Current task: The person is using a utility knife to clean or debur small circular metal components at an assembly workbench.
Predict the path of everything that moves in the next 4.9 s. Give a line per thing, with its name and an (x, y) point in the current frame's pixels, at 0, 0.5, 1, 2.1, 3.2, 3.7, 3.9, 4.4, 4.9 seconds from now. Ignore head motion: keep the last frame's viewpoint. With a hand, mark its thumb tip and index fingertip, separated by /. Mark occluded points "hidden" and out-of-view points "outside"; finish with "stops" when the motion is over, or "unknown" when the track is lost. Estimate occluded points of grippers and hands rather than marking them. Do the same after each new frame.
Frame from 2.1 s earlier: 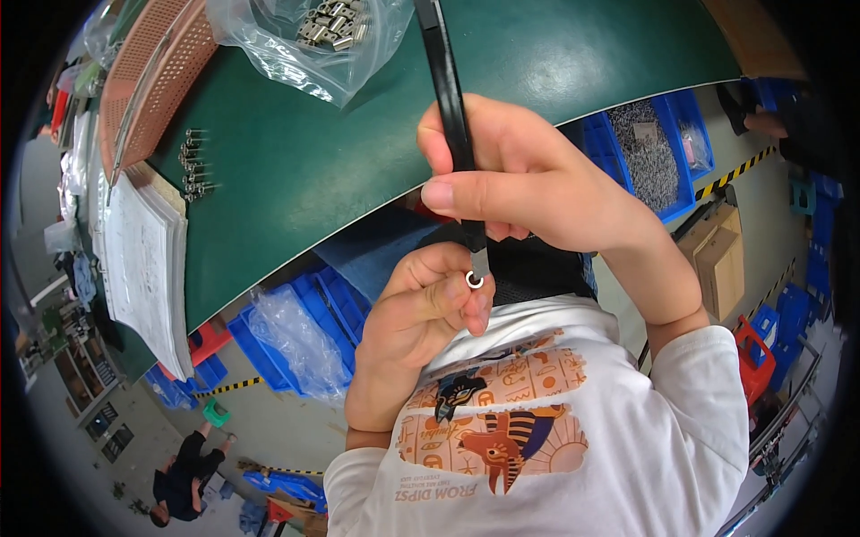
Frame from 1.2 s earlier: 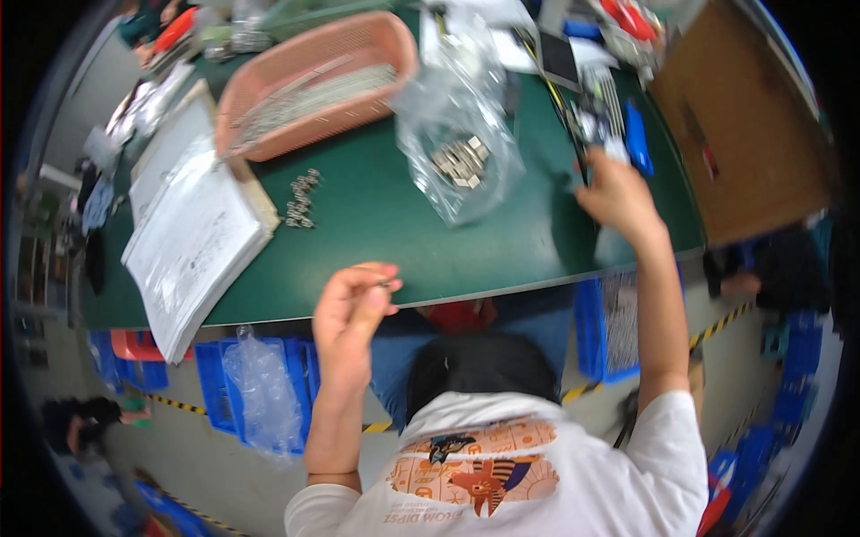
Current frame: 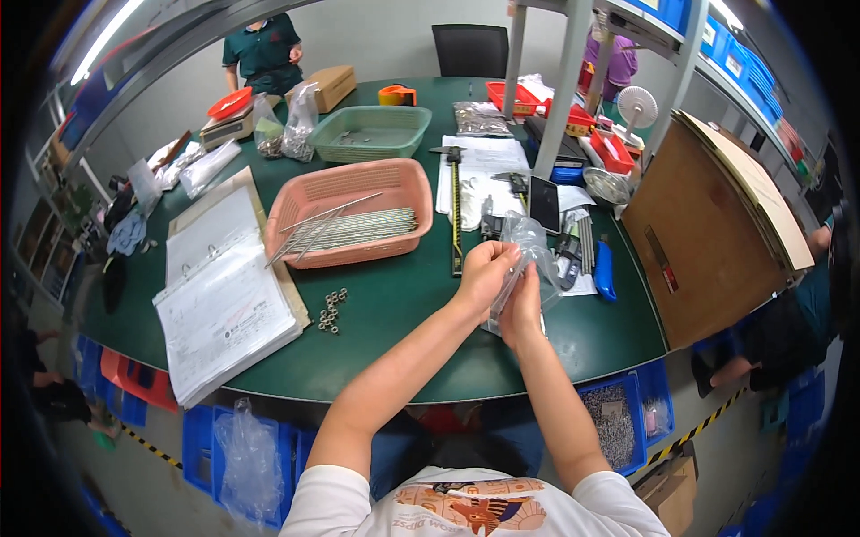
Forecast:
black utility knife: hidden (530, 302) (530, 302) (530, 302) (530, 302) (530, 302) (544, 306) (575, 337) (487, 371)
small metal bushing: hidden hidden hidden (272, 216) hidden hidden hidden (414, 397) (440, 385)
clear plastic bag of metal parts: (521, 268) (479, 254) (480, 261) stops
left hand: (513, 249)/(516, 252) (448, 262)/(451, 265) (263, 241)/(275, 243) (267, 219)/(273, 216) (232, 204)/(239, 198) (345, 330)/(339, 317) (388, 354)/(386, 347) (410, 404)/(410, 392) (429, 387)/(440, 382)
right hand: (529, 262)/(499, 260) (465, 265)/(472, 266) (477, 205)/(495, 216) (335, 77)/(334, 79) (350, 123)/(357, 118) (544, 315)/(559, 319) (541, 318)/(556, 319) (576, 322)/(573, 316) (527, 380)/(525, 355)

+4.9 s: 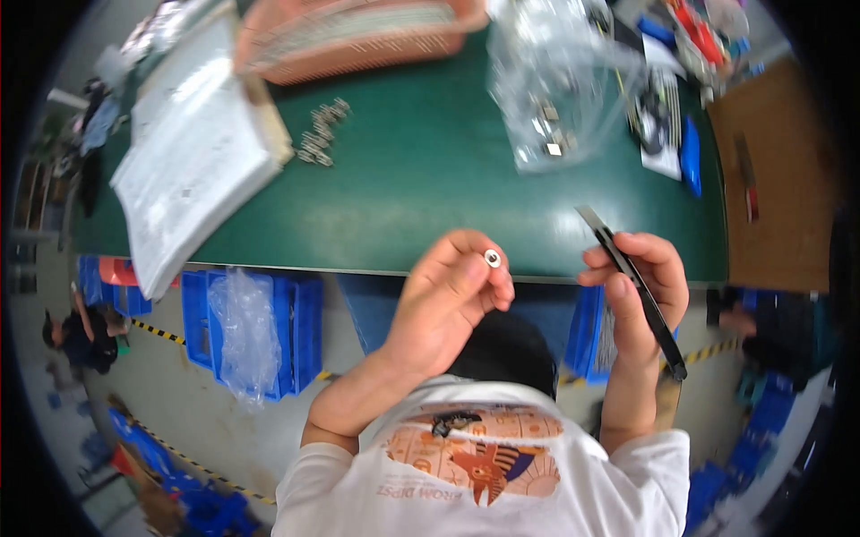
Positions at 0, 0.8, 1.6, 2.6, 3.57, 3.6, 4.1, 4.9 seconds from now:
black utility knife: (637, 289) (608, 282) (614, 276) (621, 279) (627, 285) (627, 284) (621, 256) (557, 257)
small metal bushing: (492, 258) (501, 281) (510, 317) (511, 324) (513, 329) (512, 325) (508, 321) (517, 361)
left hand: (475, 261)/(490, 253) (486, 285)/(500, 273) (502, 315)/(503, 302) (499, 317)/(508, 316) (500, 323)/(519, 336) (499, 319)/(517, 330) (491, 315)/(514, 314) (512, 347)/(520, 366)
right hand: (615, 279)/(617, 241) (561, 308)/(567, 286) (561, 310)/(570, 292) (569, 316)/(578, 298) (577, 301)/(575, 280) (578, 300)/(573, 279) (591, 255)/(562, 286) (528, 269)/(516, 302)

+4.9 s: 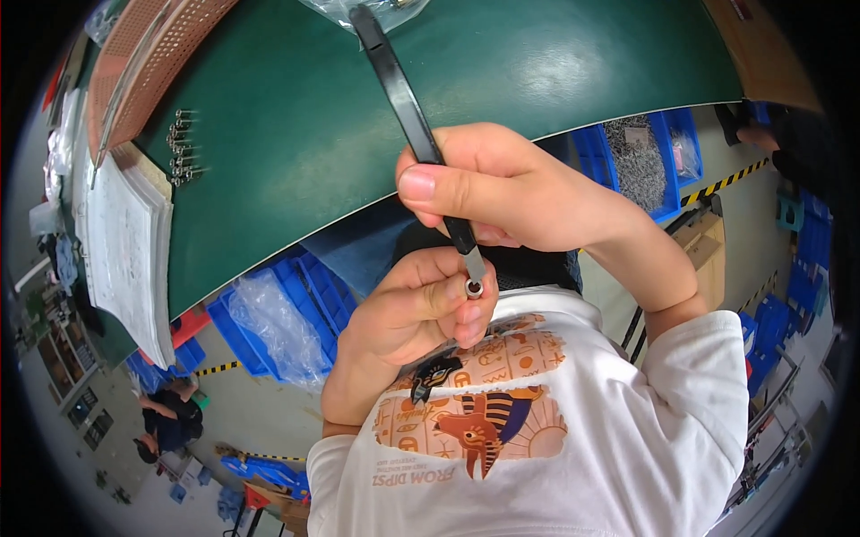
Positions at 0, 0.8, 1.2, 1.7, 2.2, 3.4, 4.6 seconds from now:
black utility knife: (423, 145) (296, 302) (565, 156) (538, 169) (524, 153) (515, 148) (538, 190)
small metal bushing: (474, 287) (438, 270) (418, 261) (410, 245) (418, 254) (431, 257) hidden
left hand: (456, 275)/(484, 290) (481, 290)/(495, 289) (407, 274)/(392, 248) (401, 267)/(386, 235) (402, 266)/(401, 241) (422, 270)/(418, 249) (429, 254)/(440, 236)
right hand: (402, 178)/(428, 219) (418, 370)/(476, 338) (507, 214)/(504, 180) (485, 210)/(489, 189) (482, 198)/(479, 180) (483, 188)/(481, 181) (449, 232)/(434, 200)

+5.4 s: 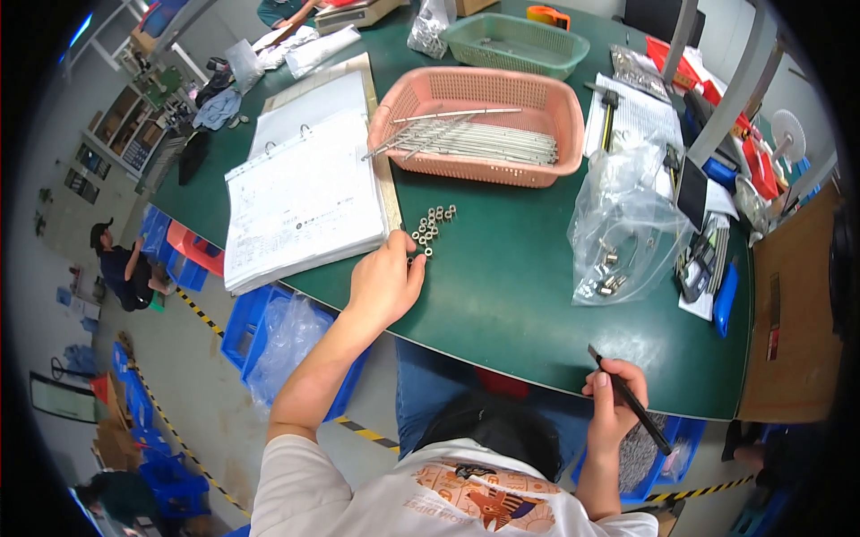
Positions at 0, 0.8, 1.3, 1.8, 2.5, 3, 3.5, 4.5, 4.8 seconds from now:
black utility knife: (629, 399) (615, 400) (634, 399) (631, 403) (686, 262) (693, 346) (604, 445) (582, 461) (583, 460)
small metal bushing: hidden hidden hidden hidden (641, 233) (590, 300) (548, 381) (544, 397) (546, 397)
left hand: (423, 263)/(404, 247) (460, 214)/(431, 209) (456, 195)/(441, 186) (588, 249)/(591, 242) (637, 238)/(637, 237) (583, 307)/(582, 288) (537, 387)/(544, 375) (536, 410)/(534, 393) (538, 411)/(534, 393)
right hand: (601, 374)/(608, 363) (584, 376)/(588, 367) (613, 369)/(613, 356) (622, 365)/(629, 348) (657, 237)/(660, 218) (695, 318)/(695, 289) (582, 425)/(600, 402) (561, 439)/(571, 426) (559, 433)/(571, 427)

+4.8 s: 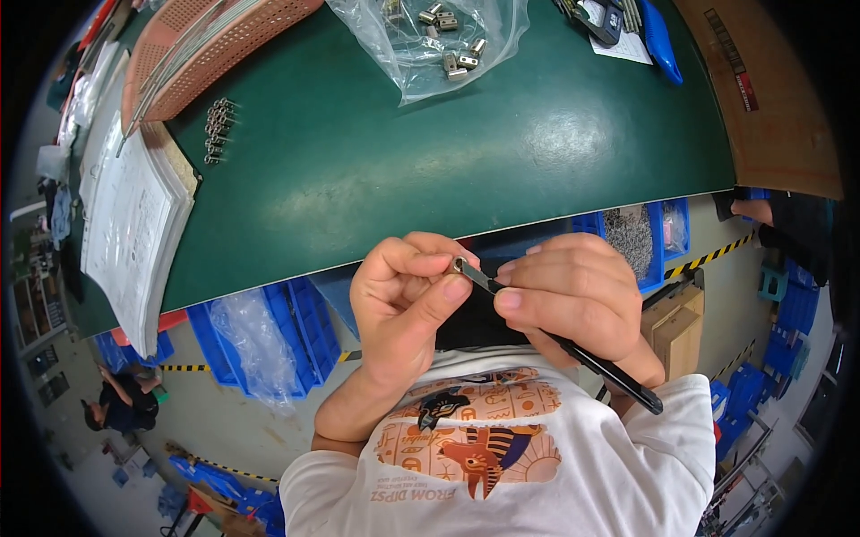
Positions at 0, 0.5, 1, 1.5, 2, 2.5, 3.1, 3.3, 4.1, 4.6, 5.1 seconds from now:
black utility knife: (559, 338) (561, 332) (546, 344) (544, 339) (536, 334) (530, 327) (599, 270) (596, 254) (586, 234) (582, 224) (585, 234)
clear plastic bag of metal parts: (430, 36) (430, 36) (430, 36) (430, 36) (430, 36) (430, 36) (430, 36) (430, 36) (415, 7) (412, 5) (409, 3)
small metal bushing: (460, 264) (454, 270) (450, 269) (449, 271) (446, 269) (439, 262) hidden hidden hidden hidden hidden
few metal bushings: hidden hidden hidden hidden hidden hidden hidden hidden (393, 44) (372, 48) (421, 61)
left hand: (461, 288)/(437, 269) (459, 292)/(432, 278) (457, 294)/(428, 279) (456, 296)/(427, 281) (450, 292)/(424, 280) (442, 282)/(416, 270) (438, 18)/(417, 6) (440, 28)/(423, 12) (417, 10)/(411, 22) (401, 1)/(399, 24) (428, 67)/(412, 56)
right hand: (506, 306)/(512, 301) (517, 308)/(509, 287) (507, 317)/(494, 298) (503, 321)/(491, 300) (506, 305)/(491, 285) (499, 289)/(487, 275) (554, 216)/(557, 198) (548, 206)/(554, 185) (539, 187)/(541, 165) (533, 180)/(537, 155) (538, 188)/(543, 162)

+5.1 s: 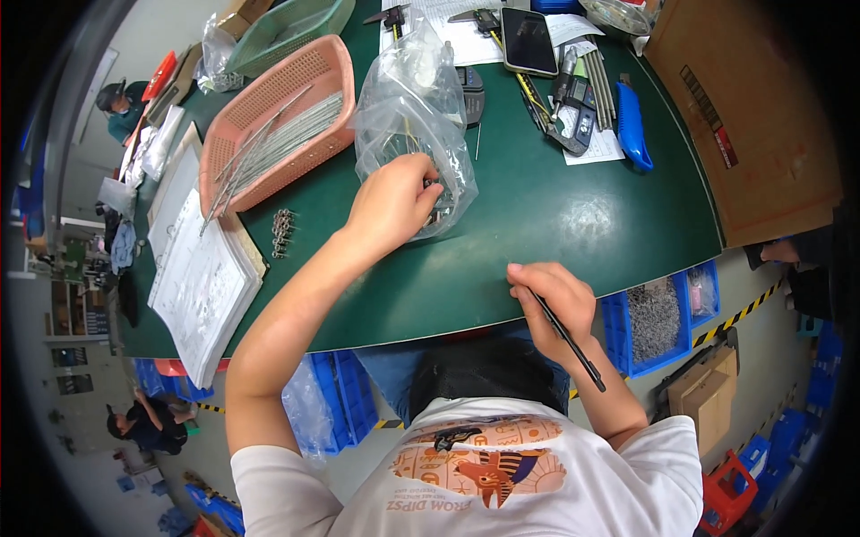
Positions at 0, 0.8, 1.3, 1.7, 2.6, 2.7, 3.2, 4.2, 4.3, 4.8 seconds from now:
black utility knife: (555, 324) (574, 324) (584, 319) (583, 316) (568, 308) (562, 303) (515, 347) (496, 400) (504, 393) (495, 383)
small metal bushing: hidden hidden hidden hidden hidden hidden (410, 341) (435, 358) (438, 356) (445, 360)
left hand: (436, 191)/(423, 181) outside outside (407, 188)/(406, 181) (444, 214)/(443, 203) (423, 220)/(421, 210) (400, 343)/(404, 326) (412, 349)/(443, 329) (418, 355)/(442, 323) (432, 365)/(439, 340)
right hand: (519, 288)/(515, 269) (553, 282)/(553, 259) (567, 283)/(563, 257) (561, 267)/(562, 247) (556, 259)/(554, 249) (551, 259)/(548, 248) (494, 335)/(481, 310) (462, 382)/(456, 363) (472, 371)/(461, 351) (465, 361)/(458, 343)

